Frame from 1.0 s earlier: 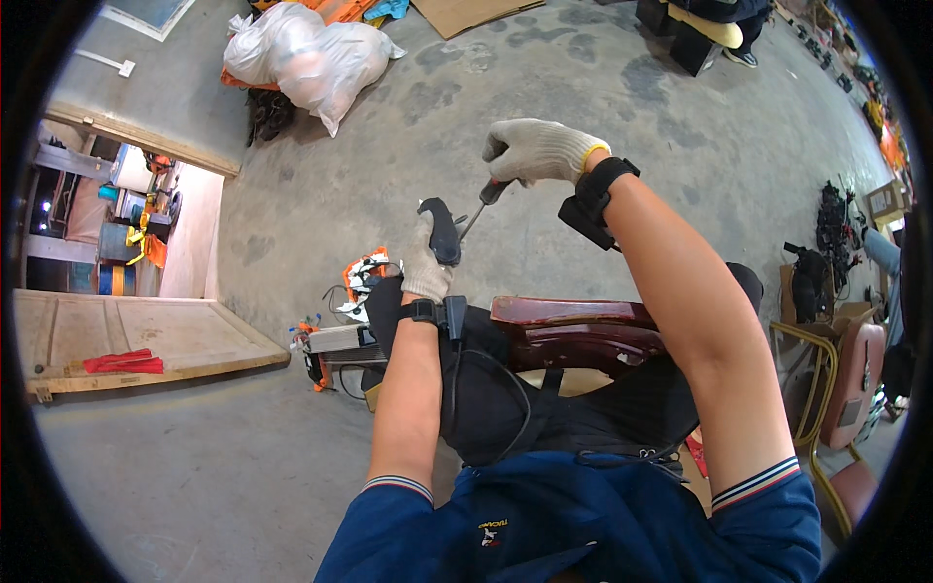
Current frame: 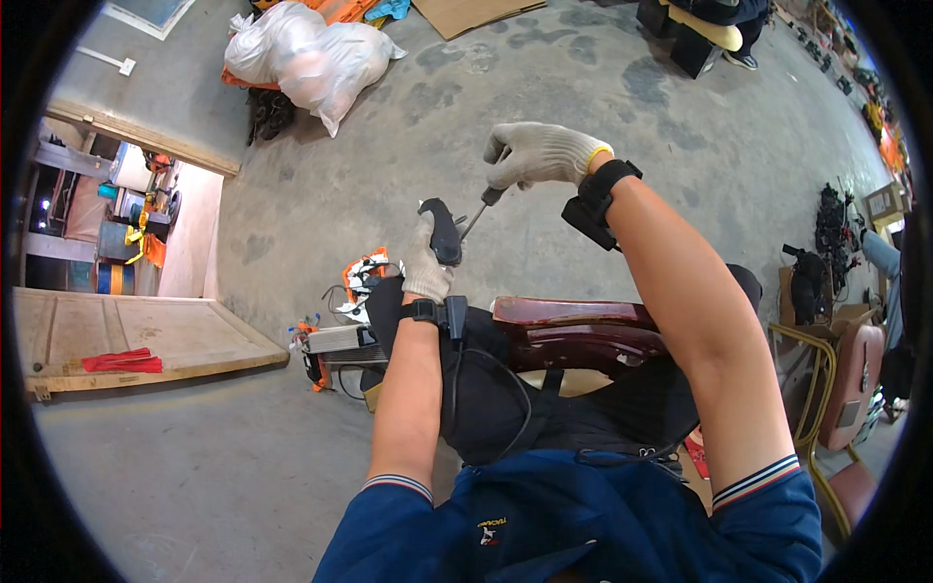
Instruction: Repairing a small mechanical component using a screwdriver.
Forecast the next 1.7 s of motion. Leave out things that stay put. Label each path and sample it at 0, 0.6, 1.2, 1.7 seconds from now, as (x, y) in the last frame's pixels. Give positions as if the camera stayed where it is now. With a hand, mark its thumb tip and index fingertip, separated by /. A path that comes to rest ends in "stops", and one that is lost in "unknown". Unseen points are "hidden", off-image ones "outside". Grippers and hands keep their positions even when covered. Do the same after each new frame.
small black mechanical component: (443, 233) (443, 233) (444, 235) (446, 213)
screwdriver with black and red handle: (488, 200) (488, 200) (509, 193) (513, 230)
left hand: (427, 212)/(441, 212) (427, 213)/(440, 211) (429, 213)/(448, 218) (428, 195)/(449, 195)
right hand: (498, 164)/(504, 164) (505, 182)/(507, 170) (504, 166)/(511, 166) (488, 208)/(488, 192)

